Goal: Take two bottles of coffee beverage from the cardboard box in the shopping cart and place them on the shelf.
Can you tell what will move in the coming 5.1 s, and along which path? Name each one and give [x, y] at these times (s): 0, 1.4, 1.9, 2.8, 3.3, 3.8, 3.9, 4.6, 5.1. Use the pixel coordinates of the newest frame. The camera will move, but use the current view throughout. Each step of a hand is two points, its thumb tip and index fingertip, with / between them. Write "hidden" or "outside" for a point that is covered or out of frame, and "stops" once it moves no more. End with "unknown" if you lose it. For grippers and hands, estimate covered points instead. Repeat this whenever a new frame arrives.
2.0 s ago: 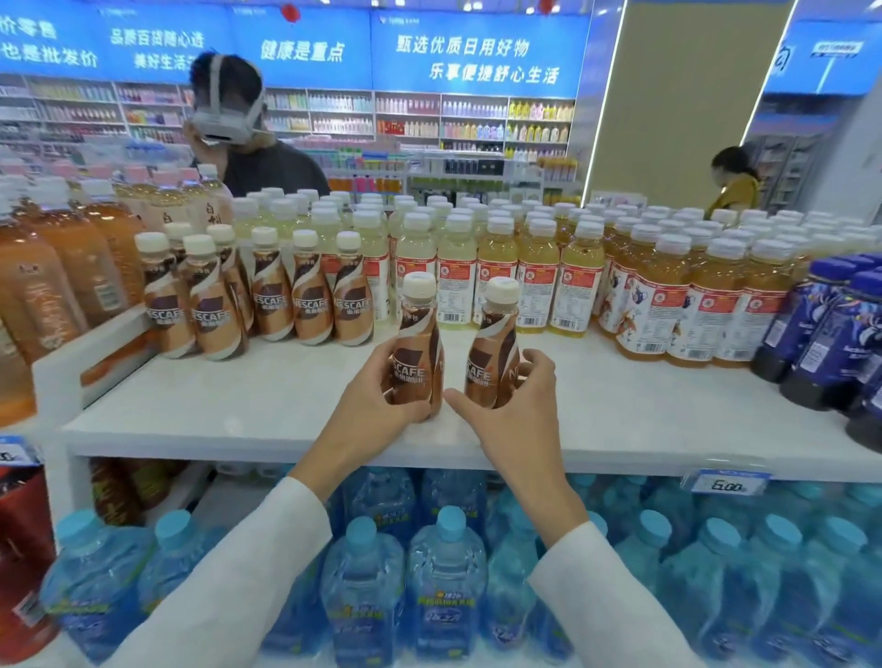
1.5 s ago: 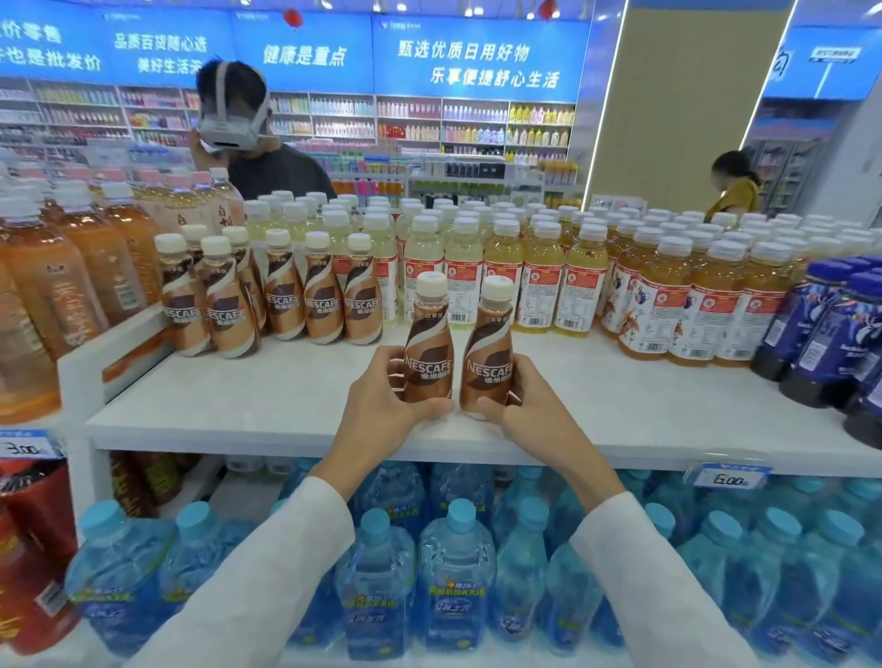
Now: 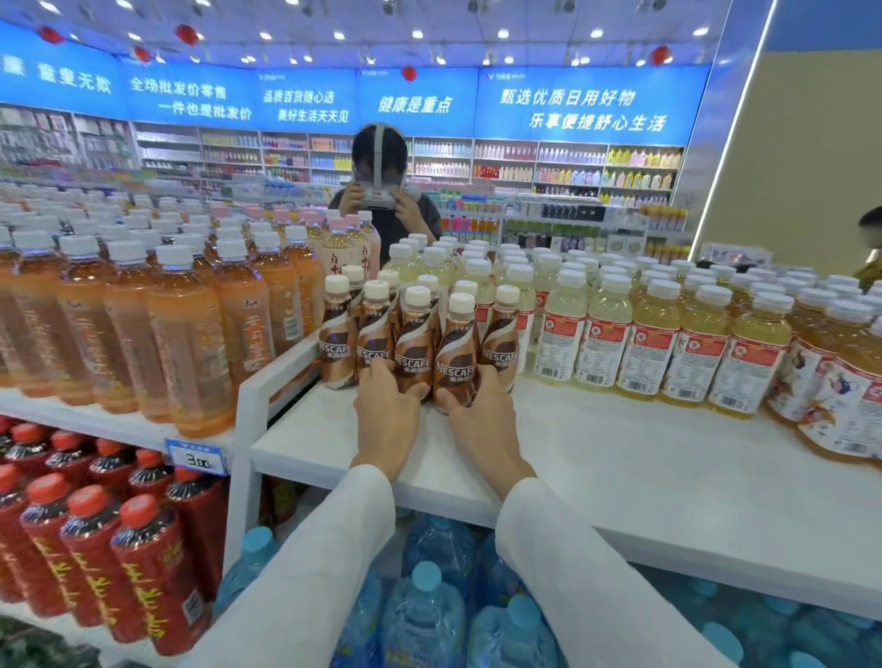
left hand: [424, 384]/[398, 368] [420, 401]/[388, 388] outside/[262, 645] outside outside outside outside outside outside
right hand: [442, 389]/[466, 369] [459, 433]/[481, 394] outside/[400, 600] outside outside outside outside outside outside

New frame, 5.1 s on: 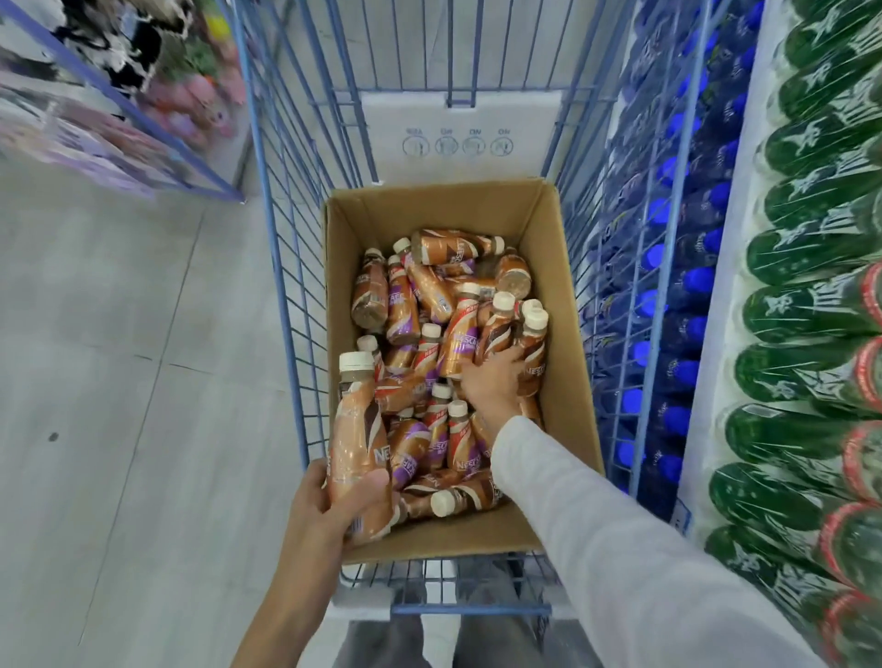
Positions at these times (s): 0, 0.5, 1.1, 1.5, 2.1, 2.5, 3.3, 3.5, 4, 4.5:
brown Nescafe coffee bottle: [358, 452] [348, 476] [346, 477] [492, 530] hidden hidden hidden hidden hidden hidden
brown Nescafe coffee bottle: [495, 332] [497, 328] [512, 386] [645, 544] hidden hidden hidden hidden hidden hidden
left hand: [387, 483]/[365, 455] [366, 510]/[349, 483] [365, 530]/[354, 478] outside/[496, 500] unknown
right hand: [467, 363]/[514, 352] [478, 345]/[517, 330] [495, 385]/[532, 371] [674, 584]/[704, 514] unknown

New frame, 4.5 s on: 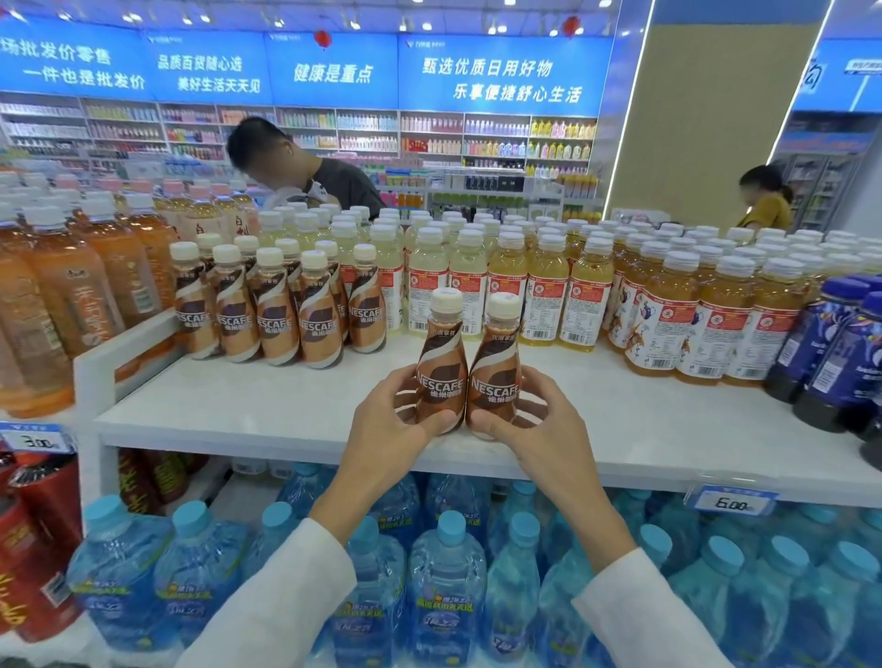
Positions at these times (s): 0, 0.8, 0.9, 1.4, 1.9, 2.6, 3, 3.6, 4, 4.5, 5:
brown Nescafe coffee bottle: [442, 364] [251, 341] [209, 338] [167, 331] [165, 320] [166, 318] [160, 327] stops
brown Nescafe coffee bottle: [495, 366] [360, 325] [353, 321] stops
left hand: [458, 416]/[428, 368] [264, 378]/[231, 353] [229, 376]/[193, 350] [184, 369]/[156, 347] [178, 357]/[148, 341] [184, 352]/[142, 338] [183, 382]/[151, 370] outside outside outside outside
right hand: [472, 416]/[506, 369] [350, 361]/[375, 332] [344, 357]/[371, 329] [343, 349]/[372, 323] [342, 347]/[371, 321] [342, 344]/[374, 317] [358, 373]/[383, 352] outside/[280, 638] unknown

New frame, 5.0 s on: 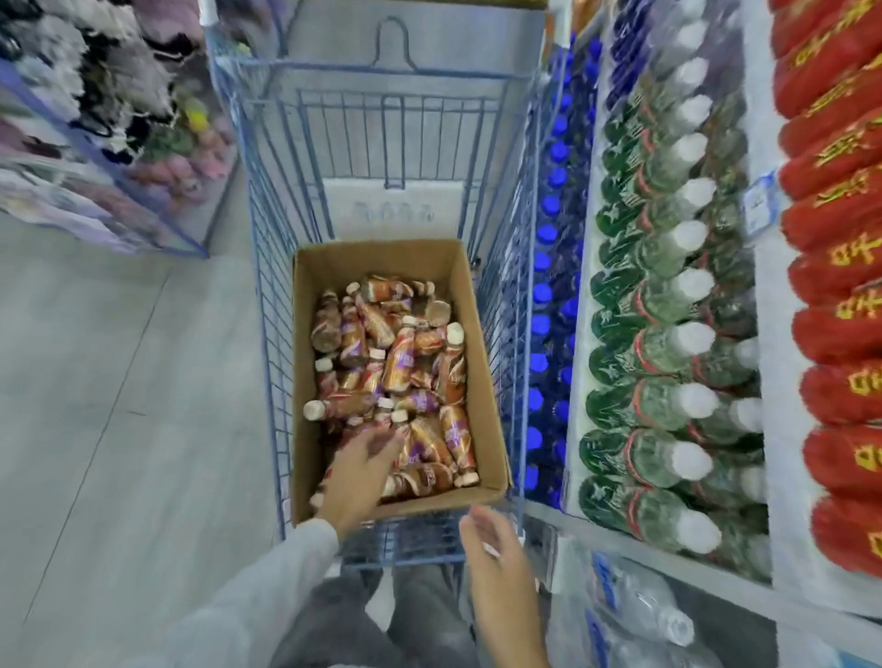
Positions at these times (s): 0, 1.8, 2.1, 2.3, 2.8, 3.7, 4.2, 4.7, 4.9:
brown Nescafe coffee bottle: [451, 375] hidden [211, 452] [213, 429] [302, 432] hidden hidden hidden hidden
brown Nescafe coffee bottle: [327, 324] [324, 328] [323, 331] [320, 345] [441, 454] hidden hidden hidden hidden
right hand: [466, 511]/[467, 504] [312, 311]/[332, 305] [313, 316]/[332, 324] [314, 340]/[322, 343] [432, 491]/[430, 445] unknown

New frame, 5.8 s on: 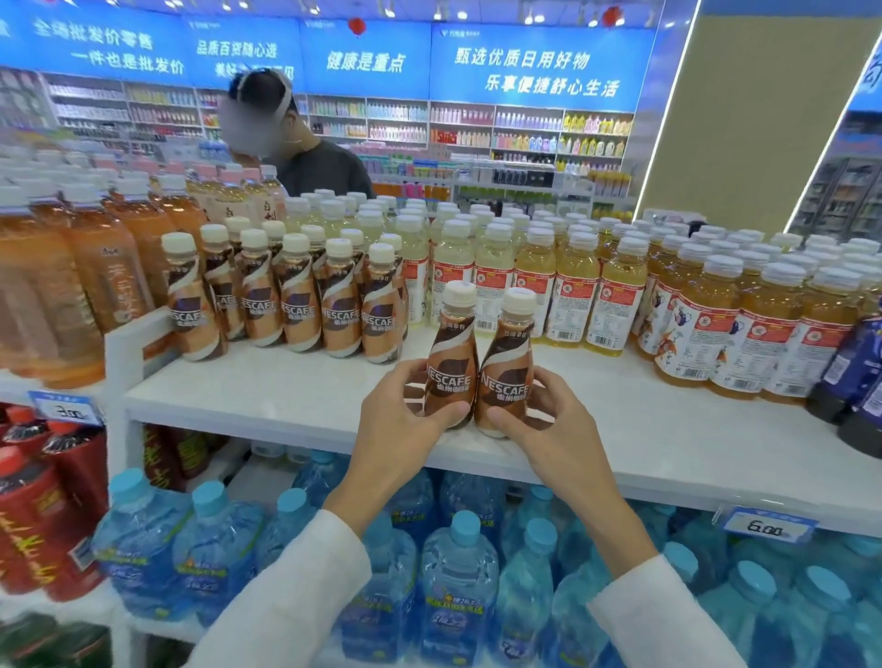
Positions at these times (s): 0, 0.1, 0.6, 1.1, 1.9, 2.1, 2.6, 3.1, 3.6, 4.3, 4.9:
brown Nescafe coffee bottle: [451, 358] [412, 353] [244, 316] [230, 306] stops
brown Nescafe coffee bottle: [506, 365] [466, 360] [295, 317] [277, 310] stops
left hand: [462, 403]/[431, 361] [428, 398]/[400, 356] [265, 357]/[233, 332] [248, 346]/[218, 323] [248, 342]/[215, 320] [249, 343]/[215, 321] [221, 410]/[192, 390] outside outside outside unknown
right hand: [482, 412]/[509, 371] [448, 406]/[480, 370] [283, 358]/[313, 333] [267, 348]/[299, 326] [271, 345]/[303, 320] [272, 345]/[306, 318] [281, 398]/[300, 363] outside outside outside unknown

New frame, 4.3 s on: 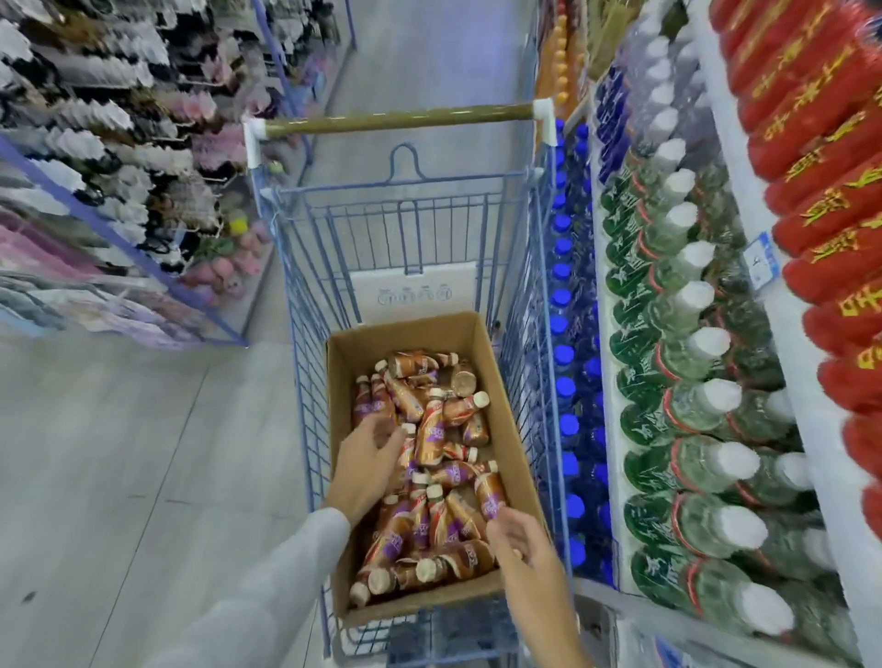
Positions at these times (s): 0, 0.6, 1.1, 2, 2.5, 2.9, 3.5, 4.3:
brown Nescafe coffee bottle: [418, 364] hidden hidden hidden hidden [471, 441] outside hidden
brown Nescafe coffee bottle: [463, 379] [463, 379] [463, 379] hidden hidden [569, 440] outside hidden

